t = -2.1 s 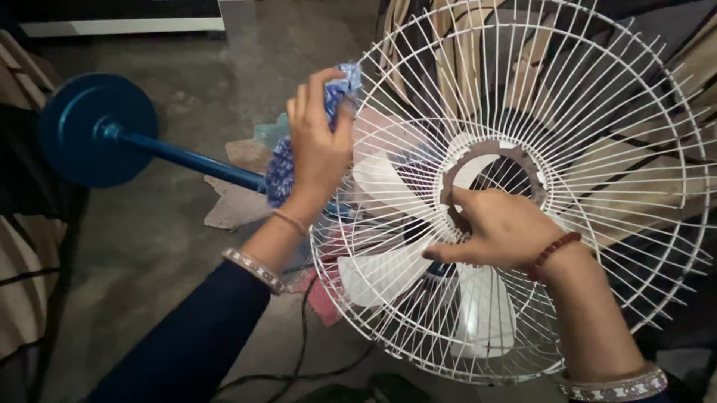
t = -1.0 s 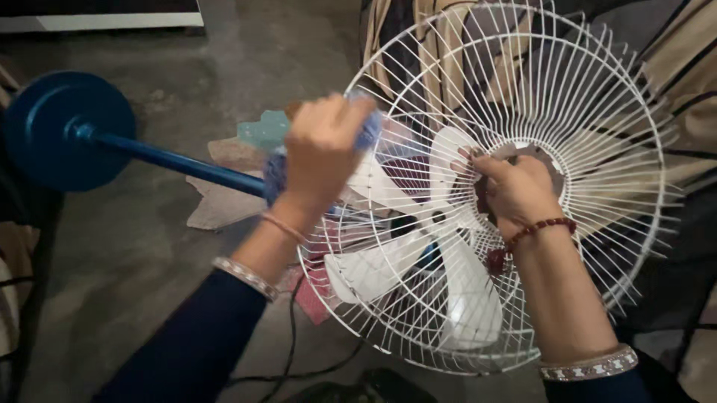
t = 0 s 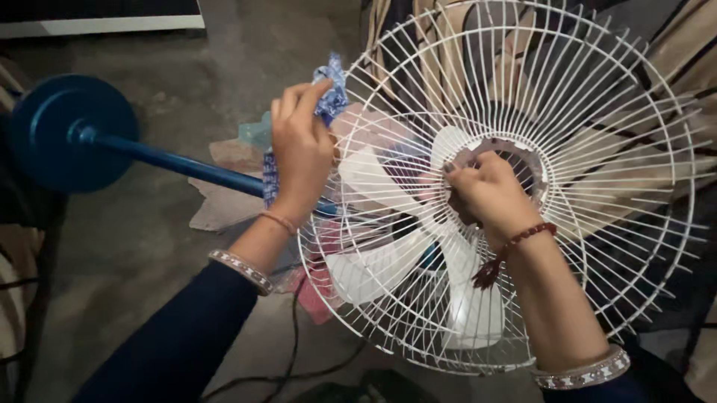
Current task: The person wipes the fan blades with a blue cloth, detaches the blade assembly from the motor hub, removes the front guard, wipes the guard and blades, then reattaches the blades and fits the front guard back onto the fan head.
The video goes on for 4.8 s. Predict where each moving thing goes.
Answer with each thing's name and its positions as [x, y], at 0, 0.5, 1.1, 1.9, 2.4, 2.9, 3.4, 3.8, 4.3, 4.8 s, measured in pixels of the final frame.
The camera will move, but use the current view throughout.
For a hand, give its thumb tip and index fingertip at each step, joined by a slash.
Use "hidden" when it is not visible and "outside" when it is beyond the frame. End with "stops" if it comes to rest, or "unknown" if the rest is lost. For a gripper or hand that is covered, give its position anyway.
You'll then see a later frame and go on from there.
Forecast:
white wire front fan guard: [500, 182] [508, 182] [509, 178] [512, 174] [508, 181] [498, 182] [495, 176] [502, 174] [536, 175] [502, 182]
blue patterned cloth: [319, 114] [362, 99] [444, 113] [362, 90] [427, 128] [464, 124] [373, 68] [396, 83] [374, 94] [365, 88]
left hand: [315, 125]/[331, 87] [359, 122]/[391, 98] [433, 150]/[458, 132] [367, 101]/[384, 71] [417, 154]/[441, 137] [439, 159]/[466, 145] [351, 95]/[373, 70] [358, 113]/[378, 92] [367, 144]/[383, 115] [362, 115]/[385, 81]
right hand: [452, 172]/[455, 168] [446, 174]/[462, 166] [439, 185]/[460, 165] [438, 200]/[459, 178] [435, 210]/[454, 174] [427, 216]/[441, 183] [417, 212]/[440, 187] [426, 226]/[450, 192] [458, 238]/[475, 191] [436, 246]/[455, 208]

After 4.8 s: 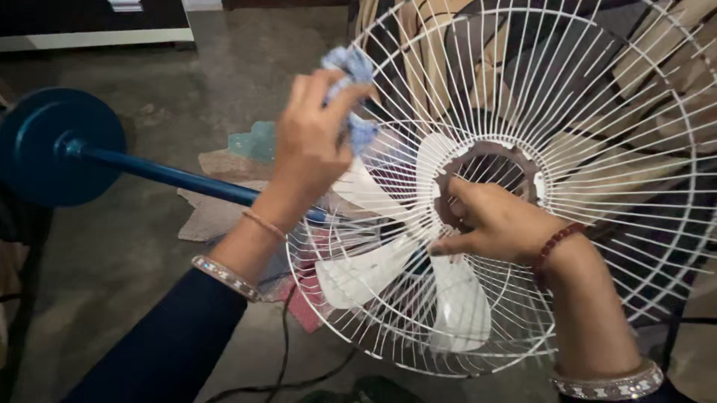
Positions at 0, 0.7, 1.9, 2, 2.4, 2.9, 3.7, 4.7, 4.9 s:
white wire front fan guard: [491, 185] [483, 186] [497, 181] [503, 181] [492, 187] [503, 183] [485, 191] [484, 197] [484, 203]
blue patterned cloth: [352, 95] [374, 116] [349, 106] [412, 131] [324, 94] [369, 106] [325, 68] [356, 142] [382, 139]
left hand: [350, 122]/[371, 88] [393, 165]/[393, 140] [357, 134]/[367, 101] [409, 155]/[428, 136] [317, 108]/[329, 79] [353, 119]/[376, 101] [326, 102]/[339, 81] [436, 128]/[421, 91] [411, 136]/[396, 105]
right hand: [428, 251]/[446, 212] [470, 142]/[455, 149] [450, 153]/[454, 174] [455, 155]/[454, 174] [431, 180]/[443, 195] [428, 204]/[459, 211] [421, 234]/[437, 227] [424, 258]/[443, 237] [429, 266]/[442, 237]

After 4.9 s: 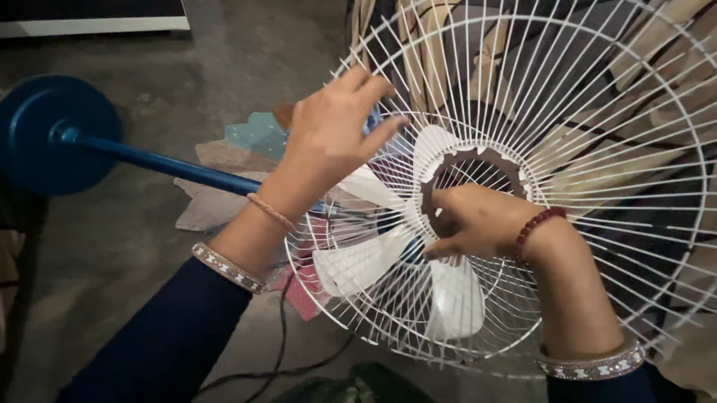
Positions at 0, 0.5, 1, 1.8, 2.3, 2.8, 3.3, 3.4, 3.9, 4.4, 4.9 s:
white wire front fan guard: [477, 191] [484, 165] [467, 185] [463, 186] [453, 186] [453, 187] [480, 175] [479, 177] [469, 189] [450, 192] [450, 189]
blue patterned cloth: [375, 125] [373, 119] [317, 88] [383, 110] [355, 78] [313, 49] [424, 124] [387, 93] [431, 147] [321, 62] [317, 43]
left hand: [405, 122]/[389, 90] [415, 111]/[393, 84] [368, 101]/[347, 74] [374, 140]/[393, 95] [344, 102]/[363, 57] [309, 65]/[329, 38] [413, 151]/[439, 136] [377, 115]/[401, 99] [433, 167]/[449, 158] [320, 91]/[343, 60] [306, 76]/[332, 45]
right hand: [422, 255]/[435, 226] [462, 137]/[457, 141] [432, 154]/[436, 155] [430, 158]/[426, 155] [413, 155]/[410, 158] [403, 176]/[418, 176] [413, 205]/[427, 186] [417, 212]/[430, 192] [415, 243]/[432, 228] [399, 253]/[418, 226] [402, 248]/[413, 223]

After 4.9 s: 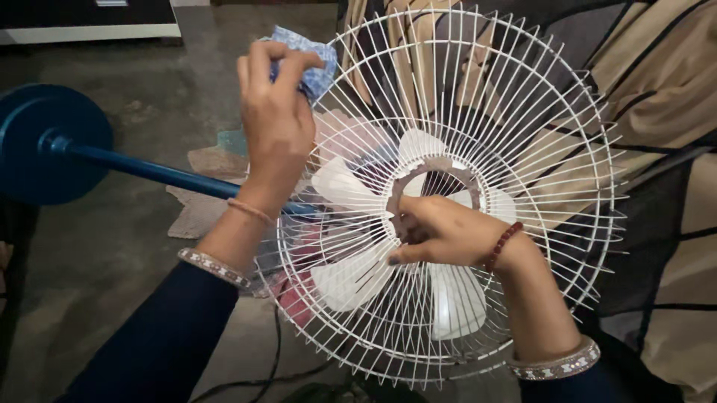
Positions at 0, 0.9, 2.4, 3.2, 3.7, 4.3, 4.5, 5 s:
white wire front fan guard: [436, 199] [466, 189] [478, 182] [489, 191] [407, 160] [415, 201] [415, 199] [409, 202]
blue patterned cloth: [305, 63] [406, 136] [454, 146] [460, 149] [471, 157] [468, 203] [469, 202] [457, 204]
left hand: [295, 93]/[319, 64] [415, 154]/[425, 147] [407, 168]/[388, 120] [415, 191]/[388, 162] [359, 150]/[329, 138] [373, 188]/[350, 180] [371, 187]/[350, 180] [361, 187]/[347, 179]
right hand: [391, 257]/[401, 232] [406, 210]/[413, 188] [462, 147]/[447, 141] [471, 149]/[457, 143] [494, 169]/[483, 129] [485, 217]/[481, 181] [486, 218]/[480, 181] [477, 219]/[467, 184]

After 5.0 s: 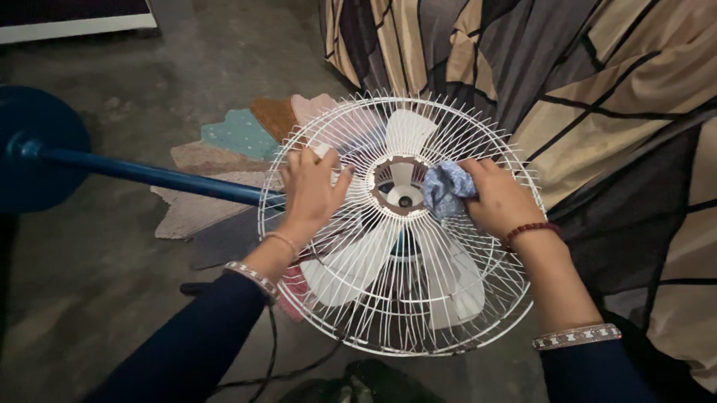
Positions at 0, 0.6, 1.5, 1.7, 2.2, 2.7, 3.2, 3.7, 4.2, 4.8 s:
white wire front fan guard: [401, 188] [393, 188] [391, 195] [391, 195] [399, 189] [388, 185] [399, 168] [397, 169] [406, 167] [397, 171]
blue patterned cloth: [447, 188] [395, 191] [195, 234] [200, 248] stops
left hand: [350, 174]/[336, 167] [344, 181]/[333, 160] [211, 205]/[219, 190] [273, 185]/[276, 168] [383, 246]/[385, 200] [381, 237]/[387, 204] [377, 183]/[370, 157] [304, 177]/[267, 153] [304, 167]/[266, 145] [287, 179]/[258, 159]
right hand: [471, 202]/[460, 167] [420, 202]/[408, 171] [221, 230]/[222, 197] [270, 214]/[273, 181] [393, 258]/[396, 201] [436, 274]/[441, 197] [458, 267]/[466, 198] [472, 230]/[523, 184] [502, 228]/[549, 199] [490, 243]/[532, 217]

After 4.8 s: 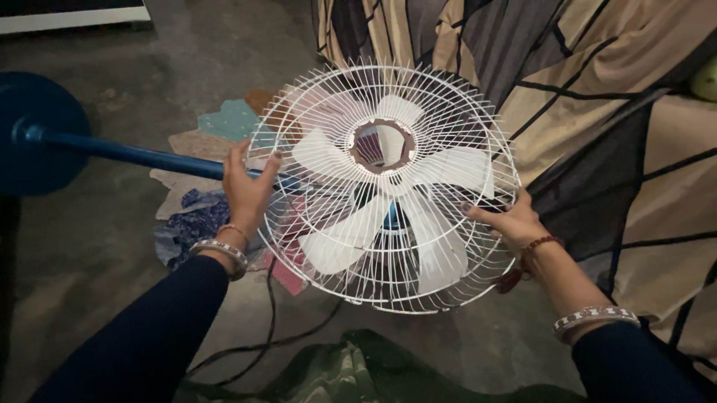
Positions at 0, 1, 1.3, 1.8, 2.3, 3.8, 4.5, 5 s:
white wire front fan guard: [382, 150] [396, 156] [396, 150] [396, 150] [394, 156] [388, 144] stops
left hand: [279, 159]/[251, 141] [301, 160]/[278, 139] [308, 152]/[289, 132] [313, 159]/[288, 132] [313, 169]/[329, 161] [335, 269]/[352, 230] [333, 262]/[345, 211] [334, 263]/[350, 210]
right hand: [469, 215]/[508, 192] [477, 223]/[524, 205] [477, 206]/[516, 193] [467, 212]/[520, 185] [369, 315]/[345, 245] [388, 284]/[371, 215] [381, 249]/[365, 213] [380, 257]/[360, 235]

